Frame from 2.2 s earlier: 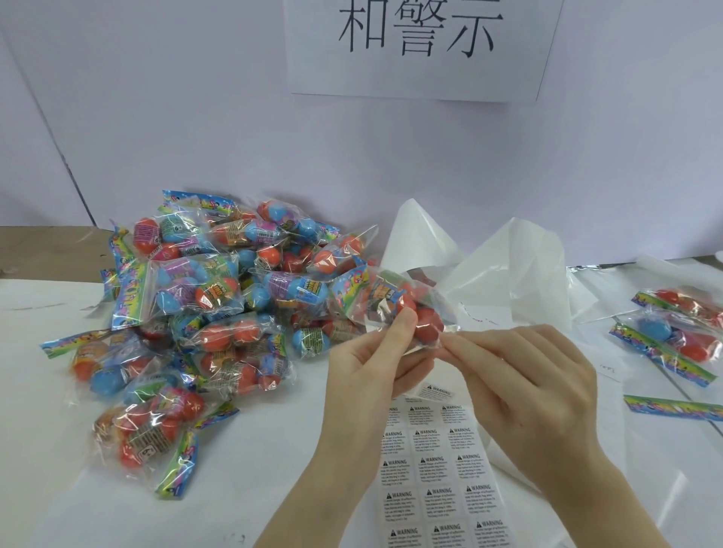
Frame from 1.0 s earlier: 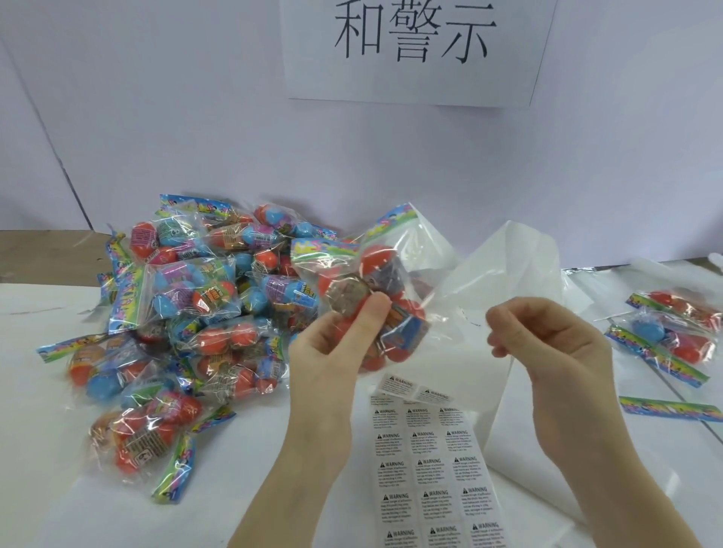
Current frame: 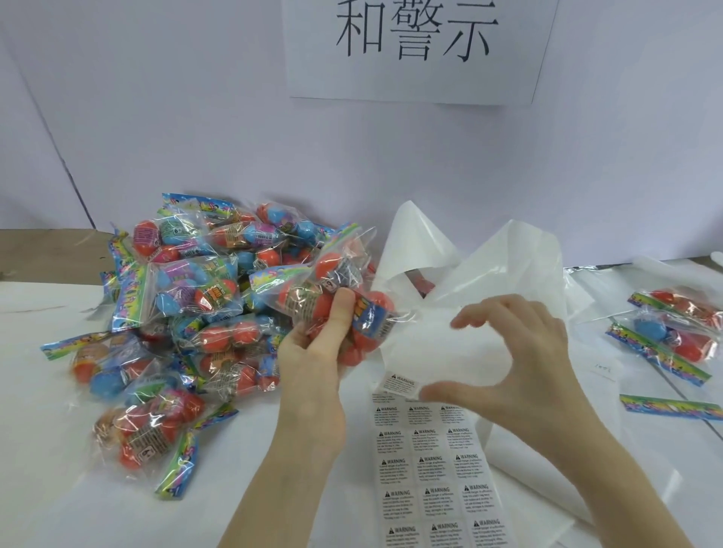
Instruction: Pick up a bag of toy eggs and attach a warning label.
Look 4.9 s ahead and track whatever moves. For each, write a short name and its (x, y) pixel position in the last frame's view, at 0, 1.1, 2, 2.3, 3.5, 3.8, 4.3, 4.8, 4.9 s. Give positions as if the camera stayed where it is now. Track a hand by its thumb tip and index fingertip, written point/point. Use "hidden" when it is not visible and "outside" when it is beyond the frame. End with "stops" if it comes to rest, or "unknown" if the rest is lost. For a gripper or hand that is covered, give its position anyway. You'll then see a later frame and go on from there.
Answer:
clear bag of red toy eggs: (333, 299) (357, 313) (354, 313) (351, 313) (343, 307) (341, 305) (341, 305) (349, 301) (356, 307)
long strip of warning labels on white backing: (429, 421) (429, 408) (421, 410) (419, 409) (414, 409) (412, 405) (411, 410) (414, 415) (414, 415)
small white warning label: (411, 356) (411, 356) (411, 356) (411, 356) (411, 356) (411, 356) (415, 346) (462, 328) (474, 331)
left hand: (355, 297)/(364, 297) (376, 304)/(392, 302) (365, 301)/(383, 301) (364, 301)/(381, 303) (357, 298)/(374, 298) (356, 297)/(372, 299) (358, 297)/(370, 298) (376, 301)/(370, 305) (382, 304)/(375, 309)
right hand: (408, 409)/(441, 337) (425, 356)/(419, 344) (420, 358)/(428, 351) (418, 354)/(432, 350) (417, 363)/(421, 363) (407, 360)/(409, 338) (411, 360)/(418, 362) (448, 339)/(464, 330) (464, 339)/(470, 334)

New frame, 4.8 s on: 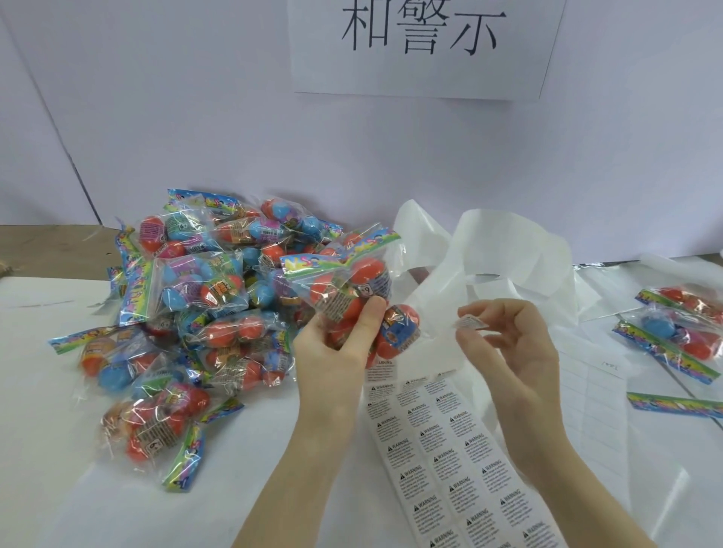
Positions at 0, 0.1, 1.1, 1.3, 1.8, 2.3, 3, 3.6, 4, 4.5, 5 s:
clear bag of red toy eggs: (355, 296) (361, 303) (382, 305) (382, 304) (379, 304) (390, 297) (392, 297) (387, 296) (393, 301) (387, 295) (402, 294)
small white warning label: (470, 323) (482, 325) (435, 347) (436, 345) (432, 338) (438, 342) (444, 339) (435, 342) (441, 347) (439, 340) (452, 336)
left hand: (382, 296)/(376, 301) (387, 299)/(381, 305) (415, 309)/(406, 311) (414, 310)/(406, 312) (411, 305)/(407, 303) (456, 351)/(433, 322) (435, 339)/(416, 322) (422, 337)/(414, 314) (434, 345)/(428, 314) (447, 342)/(416, 318) (447, 344)/(413, 321)
right hand: (454, 335)/(470, 326) (471, 334)/(476, 329) (431, 348)/(439, 339) (431, 350)/(437, 335) (460, 327)/(446, 301) (440, 329)/(413, 340) (462, 313)/(428, 341) (455, 326)/(445, 329) (458, 327)/(453, 337) (456, 326)/(444, 324) (431, 365)/(419, 325)

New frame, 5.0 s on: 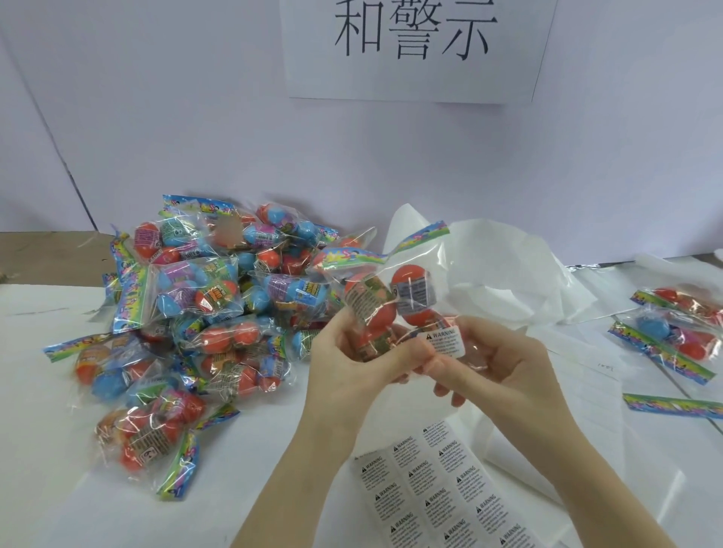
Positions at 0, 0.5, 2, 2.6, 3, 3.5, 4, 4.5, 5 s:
clear bag of red toy eggs: (395, 299) (427, 291) (423, 297) (422, 309) (638, 327) (623, 327) stops
clear bag of red toy eggs with orange, green and blue wrappers: (234, 354) (234, 354) (234, 354) (234, 354) (234, 354) (234, 354) (373, 335) (419, 330) (465, 331)
small white warning label: (443, 342) (465, 335) (472, 329) (472, 343) hidden hidden hidden hidden hidden
left hand: (441, 348)/(408, 326) (405, 320)/(418, 319) (415, 302)/(400, 316) (382, 304)/(408, 321) (316, 303)/(312, 296) (281, 350)/(251, 306) (370, 321)/(331, 283) (391, 325)/(372, 276) (460, 364)/(437, 326)
right hand: (424, 371)/(413, 330) (451, 333)/(442, 331) (494, 304)/(439, 328) (439, 357)/(429, 339) (428, 392)/(458, 267) (397, 419)/(402, 352) (413, 361)/(418, 364) (416, 382)/(442, 298) (485, 329)/(502, 257)

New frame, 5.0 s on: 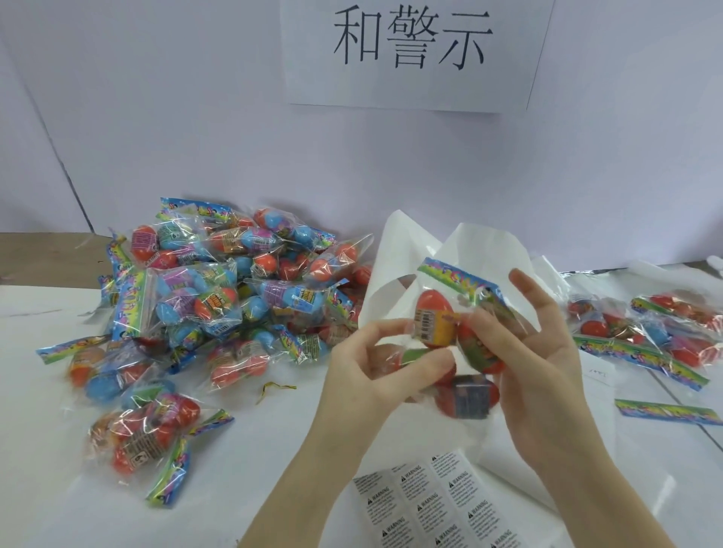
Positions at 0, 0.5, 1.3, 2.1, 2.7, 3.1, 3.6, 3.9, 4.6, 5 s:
clear bag of red toy eggs with orange, green and blue wrappers: (458, 337) (435, 326) (445, 342) (423, 327) (459, 356) (414, 293) (362, 304) (377, 310) (388, 318) (375, 323)
left hand: (453, 369)/(431, 331) (456, 347)/(440, 343) (449, 361)/(443, 352) (421, 333)/(446, 350) (427, 350)/(450, 371) (408, 314)/(410, 299) (418, 322)/(406, 308) (409, 325)/(407, 305) (415, 334)/(416, 323) (404, 325)/(412, 301)
right hand: (478, 335)/(495, 264) (443, 359)/(434, 307) (474, 319)/(456, 325) (428, 356)/(436, 307) (533, 296)/(500, 315) (410, 353)/(420, 337) (388, 380)/(393, 330) (443, 329)/(438, 308) (466, 324)/(463, 331) (472, 311)/(476, 320)

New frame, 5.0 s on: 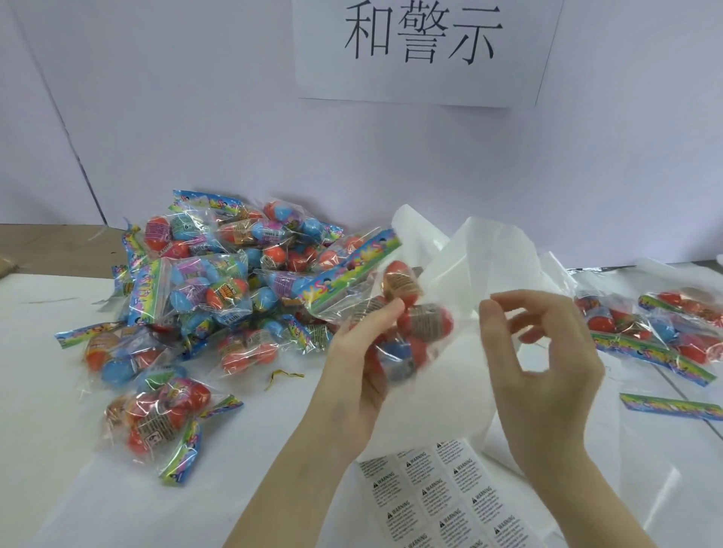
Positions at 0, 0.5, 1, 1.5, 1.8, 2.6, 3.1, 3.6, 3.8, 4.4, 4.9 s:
clear bag of red toy eggs with orange, green and blue wrappers: (384, 307) (370, 296) (365, 300) (371, 302) (374, 298) (376, 303) (368, 308) (409, 300) (415, 297) (405, 283) (341, 270)
left hand: (412, 311)/(420, 290) (376, 295)/(409, 297) (373, 299)/(421, 302) (379, 299)/(411, 289) (384, 302)/(421, 294) (380, 301)/(420, 293) (371, 293)/(430, 301) (443, 359)/(446, 326) (426, 325)/(432, 305) (457, 326)/(451, 298) (362, 293)/(361, 288)
right hand: (479, 299)/(483, 307) (408, 345)/(406, 333) (406, 341)/(412, 341) (427, 336)/(418, 337) (421, 336)/(418, 347) (437, 327)/(435, 339) (399, 357)/(406, 367) (450, 319)/(458, 281) (431, 322)/(423, 322) (407, 350)/(422, 300) (461, 457)/(481, 368)

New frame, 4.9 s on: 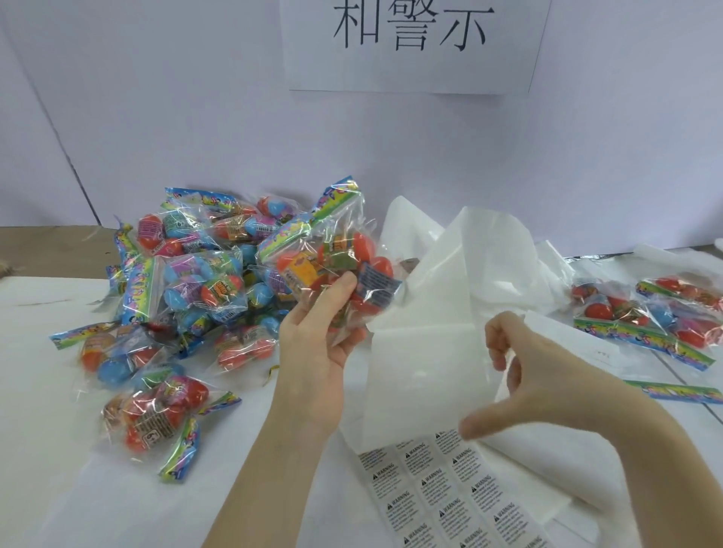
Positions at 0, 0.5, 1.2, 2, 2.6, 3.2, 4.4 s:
clear bag of red toy eggs with orange, green and blue wrappers: (333, 262) (316, 244) (360, 279) (366, 280) (361, 287) (354, 264) (364, 271)
long strip of warning labels on white backing: (415, 440) (448, 366) (440, 385) (435, 400) (433, 405) (412, 404) (412, 404)
small white warning label: hidden (406, 343) (406, 343) (413, 357) (407, 353) (462, 300) (483, 301)
left hand: (354, 285)/(355, 280) (334, 272)/(342, 247) (383, 290)/(401, 283) (382, 286)/(408, 283) (381, 288)/(404, 289) (381, 287)/(383, 265) (396, 297)/(398, 285)
right hand: (458, 446)/(478, 357) (483, 296)/(513, 286) (424, 323)/(425, 319) (411, 345)/(407, 345) (417, 345)/(409, 352) (422, 331)/(477, 299) (443, 322)/(499, 295)

